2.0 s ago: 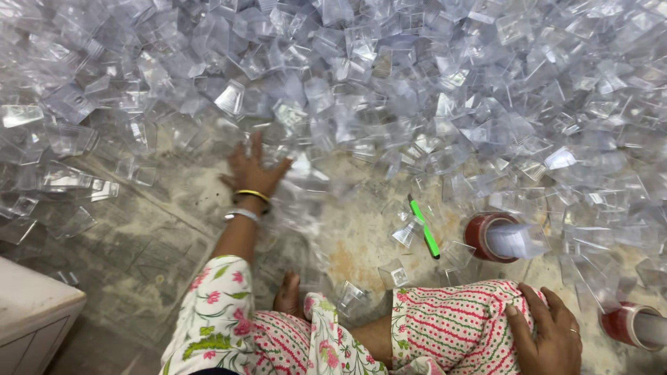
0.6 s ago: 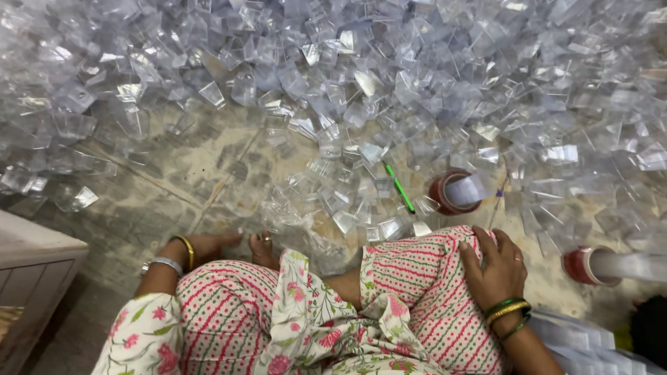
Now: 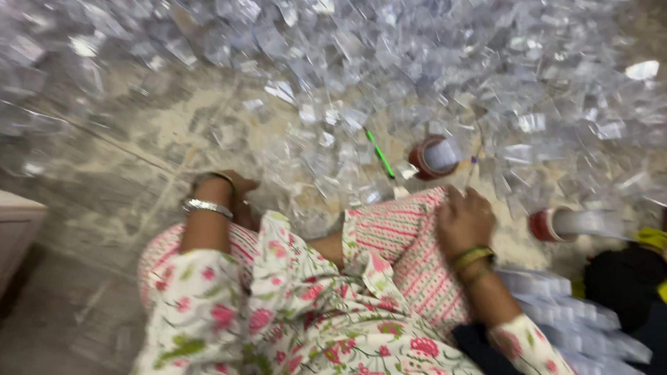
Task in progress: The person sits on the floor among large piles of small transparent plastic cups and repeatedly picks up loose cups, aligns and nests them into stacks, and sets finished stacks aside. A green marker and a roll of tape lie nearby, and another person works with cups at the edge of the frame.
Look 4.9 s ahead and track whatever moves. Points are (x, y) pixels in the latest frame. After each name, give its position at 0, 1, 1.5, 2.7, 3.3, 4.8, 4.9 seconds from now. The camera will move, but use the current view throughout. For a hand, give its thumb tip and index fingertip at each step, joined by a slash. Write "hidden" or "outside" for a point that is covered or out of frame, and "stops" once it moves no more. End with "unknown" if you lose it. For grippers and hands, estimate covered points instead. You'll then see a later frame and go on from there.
crumpled clear plastic bag: (294, 187) (296, 177) (160, 132) (92, 340) stops
stack of clear plastic cups: hidden hidden hidden (300, 167) (250, 148) (261, 155) (255, 155)
left hand: (266, 191)/(244, 182) (297, 193)/(283, 157) (150, 192)/(135, 167) (296, 150)/(302, 136) (246, 122)/(243, 127) (266, 132)/(256, 129) (256, 126)/(250, 127)
right hand: (442, 203)/(450, 184) (304, 193)/(299, 168) (378, 139)/(372, 121) (327, 175)/(324, 163) (333, 175)/(325, 153) (348, 173)/(347, 172) (348, 189)/(348, 186)

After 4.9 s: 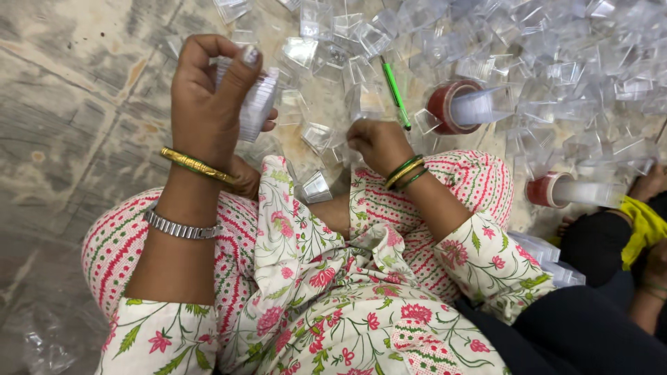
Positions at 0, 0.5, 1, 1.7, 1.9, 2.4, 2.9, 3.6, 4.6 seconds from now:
stack of clear plastic cups: (248, 99) (230, 97) (231, 94) (278, 127) (289, 127) (255, 85) (268, 102) (284, 127) (310, 123)
left hand: (250, 54)/(237, 53) (224, 47)/(223, 47) (226, 47)/(221, 47) (300, 113)/(283, 100) (316, 125)/(305, 90) (257, 38)/(248, 38) (269, 50)/(268, 59) (304, 108)/(288, 98) (329, 149)/(326, 89)
right hand: (351, 140)/(351, 136) (345, 131)/(343, 127) (322, 144)/(321, 136) (353, 84)/(351, 67) (344, 97)/(339, 78) (306, 181)/(282, 155) (390, 83)/(388, 64) (370, 93)/(372, 80) (341, 121)/(334, 108)

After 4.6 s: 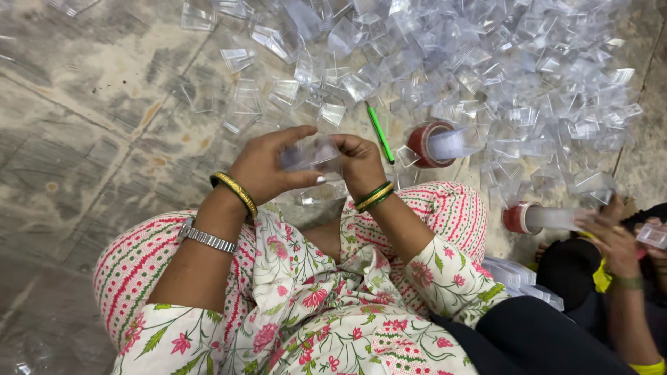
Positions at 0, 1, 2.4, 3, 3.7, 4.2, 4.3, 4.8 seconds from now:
stack of clear plastic cups: (300, 158) (290, 151) (254, 133) (258, 141) (260, 138) (264, 140) (267, 143) (277, 152)
left hand: (317, 181)/(314, 130) (309, 160)/(297, 126) (255, 97)/(240, 94) (260, 105)/(247, 100) (266, 103)/(248, 98) (271, 110)/(252, 104) (274, 115)/(257, 108) (294, 139)/(274, 120)
right hand: (328, 156)/(322, 145) (321, 131)/(318, 125) (354, 109)/(361, 78) (355, 121)/(357, 112) (325, 180)/(334, 178) (348, 115)/(347, 107) (344, 118)/(344, 110) (337, 118)/(334, 109)

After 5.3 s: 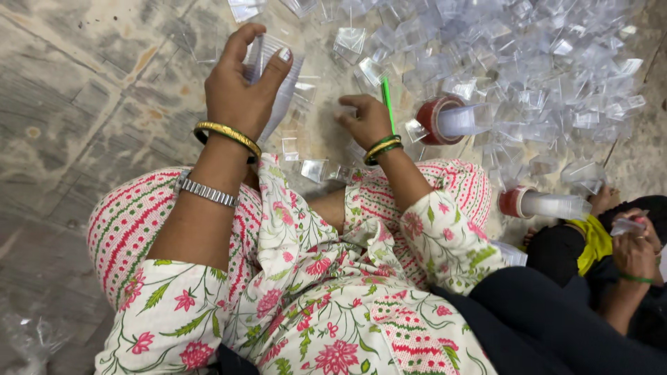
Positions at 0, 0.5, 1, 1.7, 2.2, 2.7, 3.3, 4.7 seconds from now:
stack of clear plastic cups: (273, 85) (273, 85) (277, 102) (302, 108) (317, 94) (333, 90) (346, 121) (318, 199)
left hand: (288, 55)/(263, 30) (286, 58)/(261, 33) (292, 73)/(265, 53) (304, 72)/(308, 45) (327, 126)/(308, 72) (337, 129)/(320, 52) (348, 157)/(341, 92) (323, 200)/(298, 159)
right hand: (339, 114)/(343, 100) (353, 116)/(339, 95) (309, 86)/(318, 81) (305, 116)/(310, 105) (361, 68)/(354, 52) (348, 106)/(367, 49) (360, 151)/(378, 89) (339, 232)/(326, 175)

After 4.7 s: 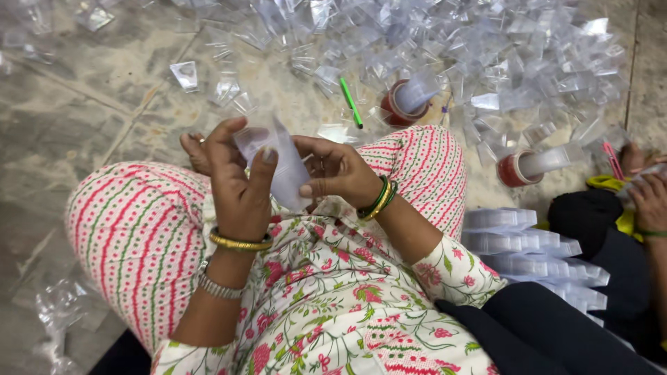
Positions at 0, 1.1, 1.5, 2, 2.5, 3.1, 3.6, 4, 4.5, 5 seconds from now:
green pen-shaped cutter: (350, 102) (357, 93) (329, 86) (305, 116) (304, 108) (310, 106) (297, 112) (284, 118) stops
stack of clear plastic cups: (275, 161) (262, 114) (262, 122) (258, 113) (260, 120) (267, 123) (301, 127) (500, 169) hidden hidden
left hand: (269, 151)/(244, 121) (225, 100)/(233, 97) (235, 121)/(231, 96) (247, 103)/(247, 103) (259, 108)/(252, 110) (259, 109)/(257, 112) (258, 106)/(284, 109) (202, 115)/(255, 100) (260, 115)/(266, 118) (262, 121)/(266, 120)
right hand: (305, 196)/(288, 150) (353, 95)/(360, 89) (337, 106)/(330, 82) (325, 136)/(309, 110) (326, 126)/(312, 102) (323, 122)/(314, 101) (299, 162)/(318, 88) (489, 177)/(521, 142) (460, 227)/(463, 204) (455, 231)/(460, 219)

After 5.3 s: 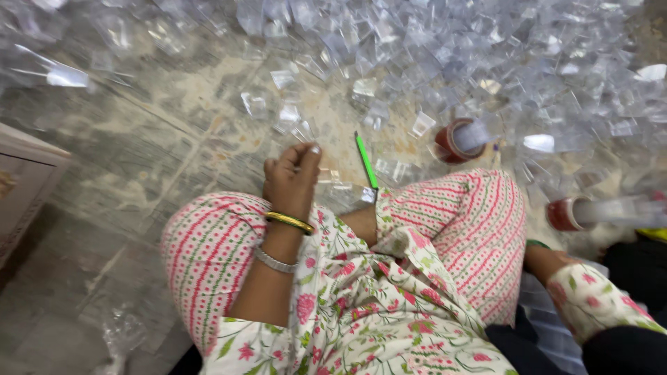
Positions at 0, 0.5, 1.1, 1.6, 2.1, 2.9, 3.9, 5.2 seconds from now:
stack of clear plastic cups: hidden hidden hidden (342, 148) (324, 140) (296, 136) (317, 134) (300, 126)
left hand: (315, 153)/(313, 151) (266, 96)/(267, 94) (279, 124)/(281, 125) (342, 170)/(330, 123) (345, 150)/(325, 116) (310, 122)/(300, 121) (324, 122)/(313, 120) (300, 97)/(293, 109)
right hand: (497, 268)/(504, 260) (474, 184)/(477, 173) (383, 127)/(383, 114) (356, 143)/(350, 140) (353, 141)/(342, 140) (365, 132)/(362, 127) (345, 185)/(348, 173) (368, 189)/(366, 177)

